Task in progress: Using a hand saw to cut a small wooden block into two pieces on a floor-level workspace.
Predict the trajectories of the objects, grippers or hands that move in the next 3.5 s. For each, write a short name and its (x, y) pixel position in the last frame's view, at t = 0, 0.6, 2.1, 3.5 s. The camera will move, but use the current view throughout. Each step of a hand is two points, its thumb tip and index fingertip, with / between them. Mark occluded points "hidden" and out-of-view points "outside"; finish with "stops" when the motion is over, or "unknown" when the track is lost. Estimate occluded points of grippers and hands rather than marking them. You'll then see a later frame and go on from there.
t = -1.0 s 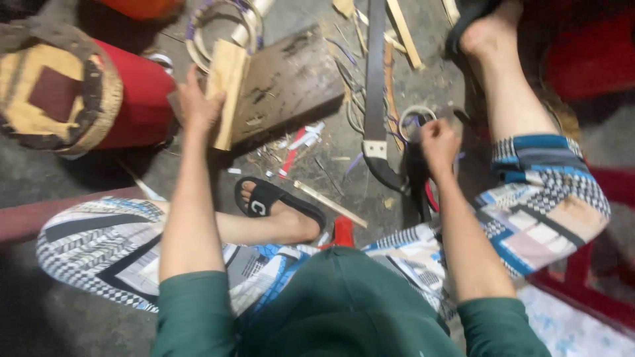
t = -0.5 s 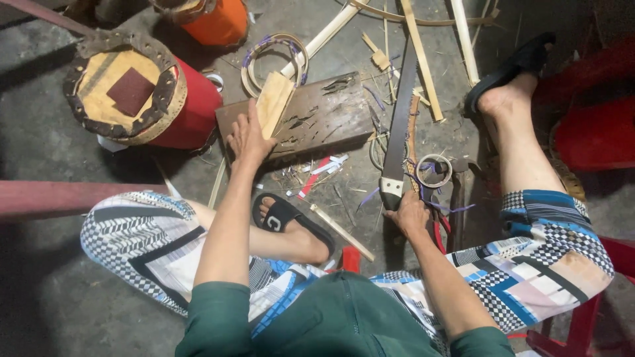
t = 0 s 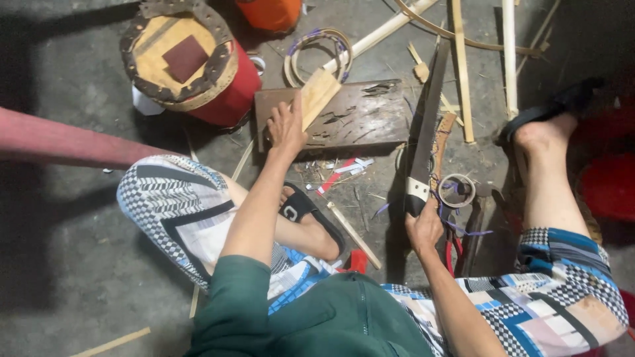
hand saw with black handle: (428, 124) (466, 124) (453, 117) (453, 117)
dark red sandpaper piece: (185, 58) (185, 58) (316, 102) (396, 117)
pale wooden slat: (314, 100) (313, 106) (294, 92) (349, 123)
left hand: (303, 134)/(297, 93) (306, 145)/(299, 97) (307, 106)/(304, 90) (325, 136)/(323, 132)
right hand: (411, 211)/(426, 206) (416, 196)/(441, 192) (340, 107)/(336, 89) (393, 118)/(398, 107)

